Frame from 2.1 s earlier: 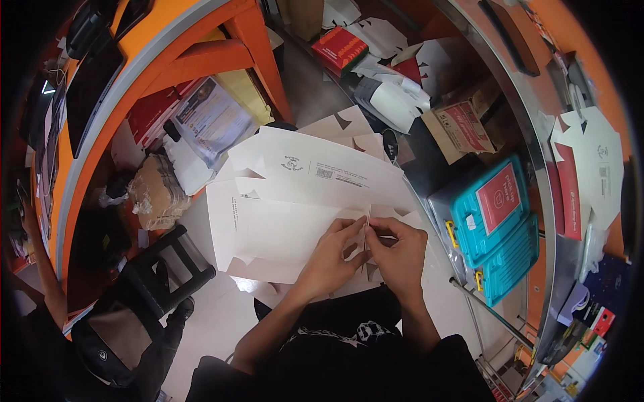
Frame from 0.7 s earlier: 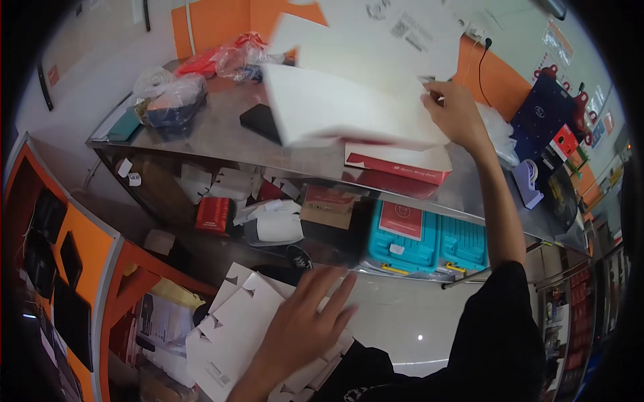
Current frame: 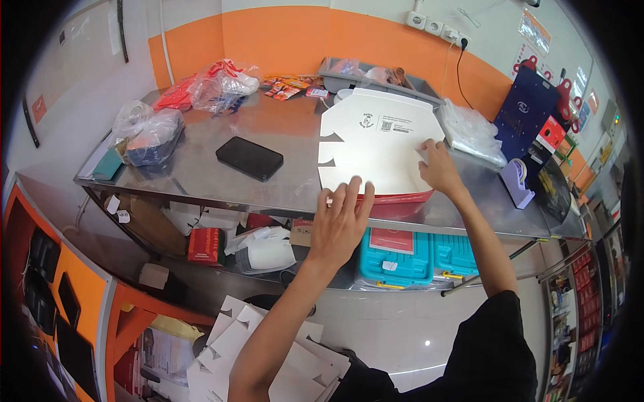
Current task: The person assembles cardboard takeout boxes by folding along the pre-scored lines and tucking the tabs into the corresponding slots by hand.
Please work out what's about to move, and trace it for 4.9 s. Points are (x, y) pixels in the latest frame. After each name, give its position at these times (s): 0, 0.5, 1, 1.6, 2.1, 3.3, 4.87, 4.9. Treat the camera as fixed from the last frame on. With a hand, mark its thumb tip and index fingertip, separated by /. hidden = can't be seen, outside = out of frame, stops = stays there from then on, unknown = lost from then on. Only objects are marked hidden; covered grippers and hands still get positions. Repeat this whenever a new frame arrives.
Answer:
red and white cardboard takeout box: (287, 367) (287, 367) (262, 372) (241, 386) (244, 391) (230, 364) (217, 364) (216, 364)
left hand: (355, 209)/(365, 185) (317, 277)/(297, 244) outside outside (230, 371)/(193, 369) (258, 352)/(263, 341) (244, 347)/(251, 337) (245, 346)/(251, 337)
right hand: (421, 162)/(422, 150) (432, 224)/(433, 227) (294, 350)/(293, 318) (296, 353)/(288, 332) (308, 373)/(289, 350) (306, 372)/(279, 362) (302, 348)/(291, 335) (294, 358)/(285, 339)

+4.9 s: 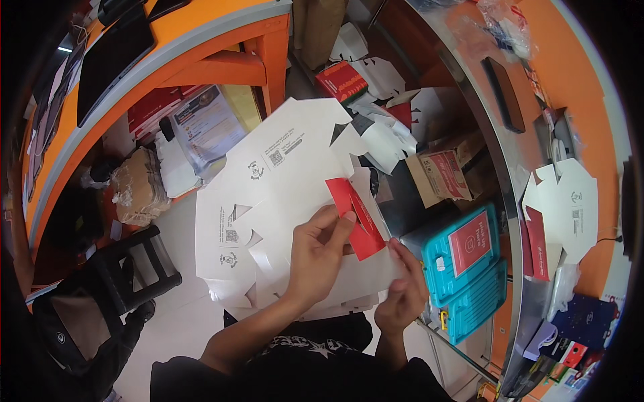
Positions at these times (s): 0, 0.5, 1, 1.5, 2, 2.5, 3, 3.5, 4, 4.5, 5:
red and white cardboard takeout box: (307, 201) (301, 195) (340, 176) (318, 220) (308, 231) (305, 229) (321, 246) (311, 244) (335, 261) (324, 302) (330, 275)
left hand: (353, 214)/(364, 211) (381, 251)/(388, 239) (371, 297)/(379, 272) (354, 277)/(355, 251) (357, 277)/(354, 255) (353, 276)/(355, 256) (349, 281)/(356, 265) (290, 259)/(281, 228) (263, 284)/(289, 247) (296, 231)/(308, 237) (323, 213)/(333, 212)
right hand: (394, 279)/(393, 248) (380, 267)/(390, 240) (441, 272)/(406, 233) (375, 257)/(376, 253) (372, 241)/(374, 237) (363, 245)/(365, 246) (351, 256)/(353, 257) (361, 252)/(362, 243) (361, 254)/(361, 235) (335, 257)/(333, 235) (350, 247)/(349, 232)

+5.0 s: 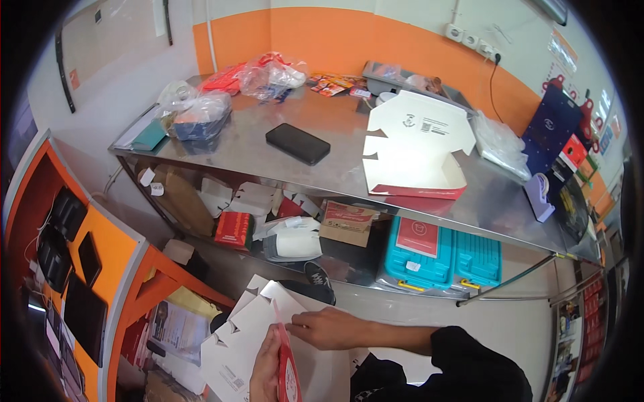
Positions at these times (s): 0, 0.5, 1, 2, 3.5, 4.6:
red and white cardboard takeout box: (290, 362) (406, 110) (416, 150) stops
red and white cardboard takeout box: (247, 347) (247, 347) (247, 347) (264, 361) (228, 347) (252, 334)
left hand: (274, 331)/(283, 324) (327, 225)/(315, 205) (399, 206)/(399, 186) outside (265, 323)/(270, 318) (311, 322)/(312, 313)
right hand: (302, 336)/(295, 328) (451, 134)/(456, 136) (448, 168)/(450, 157) (322, 328)/(324, 303) (322, 348)/(298, 343) (329, 331)/(317, 308)

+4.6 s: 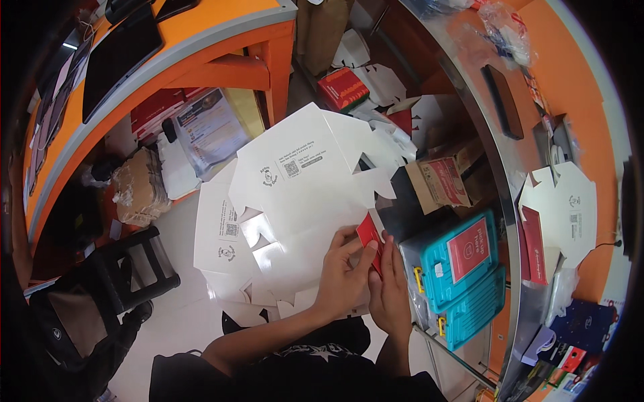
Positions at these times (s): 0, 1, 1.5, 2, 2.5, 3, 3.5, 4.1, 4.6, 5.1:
red and white cardboard takeout box: (312, 206) (323, 227) (320, 229) (312, 231) (306, 239) (399, 169) (575, 192) (549, 214) (555, 218) (555, 218)
red and white cardboard takeout box: (219, 236) (219, 236) (219, 236) (219, 236) (219, 236) (219, 236) (219, 236) (219, 236) (299, 225) (289, 231)
left hand: (373, 247)/(380, 238) (366, 282)/(360, 266) (359, 277)/(361, 263) (363, 278)/(363, 256) (360, 285)/(364, 258) (437, 231)/(435, 223) (570, 253)/(570, 250) (554, 277)/(538, 263) (294, 190)/(278, 166) (236, 245)/(194, 219)
right hand: (377, 269)/(387, 238) (390, 236)/(391, 231) (367, 258)/(371, 249) (370, 257)/(373, 253) (360, 271)/(360, 269) (430, 275)/(451, 263) (545, 268)/(543, 259) (542, 274)/(535, 264) (414, 257)/(423, 248) (346, 248)/(367, 224)

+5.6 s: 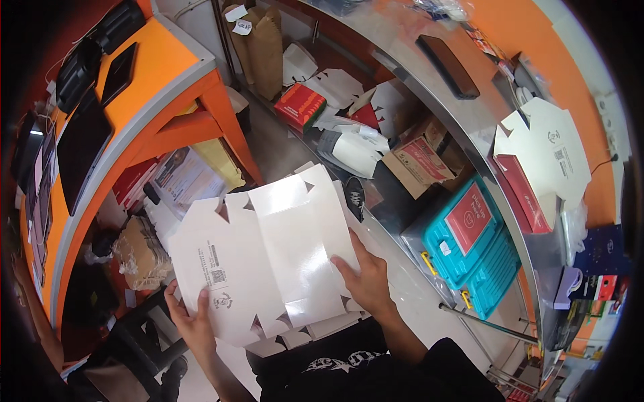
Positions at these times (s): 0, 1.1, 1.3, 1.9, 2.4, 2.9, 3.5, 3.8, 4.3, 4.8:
red and white cardboard takeout box: (267, 256) (250, 275) (268, 277) (278, 237) (267, 231) (272, 225) (298, 246) (296, 254) (294, 252) (300, 264)
left hand: (203, 291)/(181, 281) (196, 313)/(219, 285) (227, 300)/(245, 277) (265, 269)/(287, 261) (296, 256)/(312, 250) (338, 269)/(346, 263) (354, 286)/(352, 278) (351, 279)/(349, 265) (350, 280)/(348, 266) (348, 288)/(349, 269)
right hand: (334, 260)/(352, 228) (306, 272)/(314, 250) (320, 248)/(324, 225) (344, 279)/(339, 260) (337, 312)/(326, 284) (339, 279)/(338, 251) (364, 217)/(360, 215) (349, 258)/(348, 249) (347, 255)/(348, 250) (347, 270)/(348, 266)

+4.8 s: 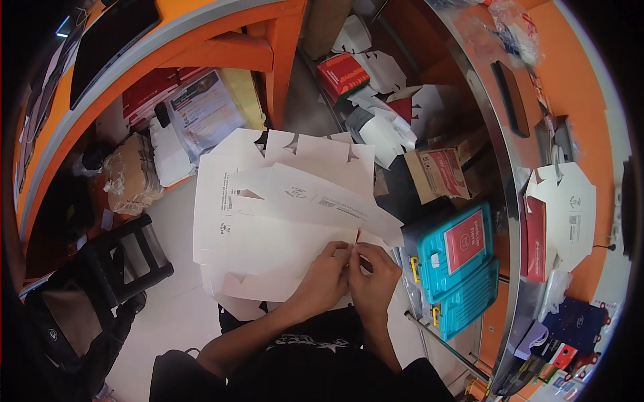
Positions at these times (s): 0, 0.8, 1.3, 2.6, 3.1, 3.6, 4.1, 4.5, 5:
red and white cardboard takeout box: (302, 231) (382, 239) (523, 219) (555, 223) stops
red and white cardboard takeout box: (221, 206) (221, 206) (221, 206) (290, 218) (288, 217) (283, 219) (300, 216) (305, 225) (310, 224)
left hand: (348, 271)/(353, 252) (300, 283)/(232, 220) (500, 160)/(481, 109) (232, 203)/(201, 169) (230, 241)/(196, 212) (227, 237)/(197, 205) (377, 204)/(362, 187) (387, 201)/(370, 177) (382, 205)/(361, 183)
right hand: (353, 252)/(355, 249) (457, 243)/(458, 221) (547, 245)/(550, 239) (358, 242)/(381, 219) (361, 247)/(380, 223) (360, 182)/(365, 163) (409, 252)/(409, 232) (407, 269)/(414, 251) (403, 254)/(414, 242)

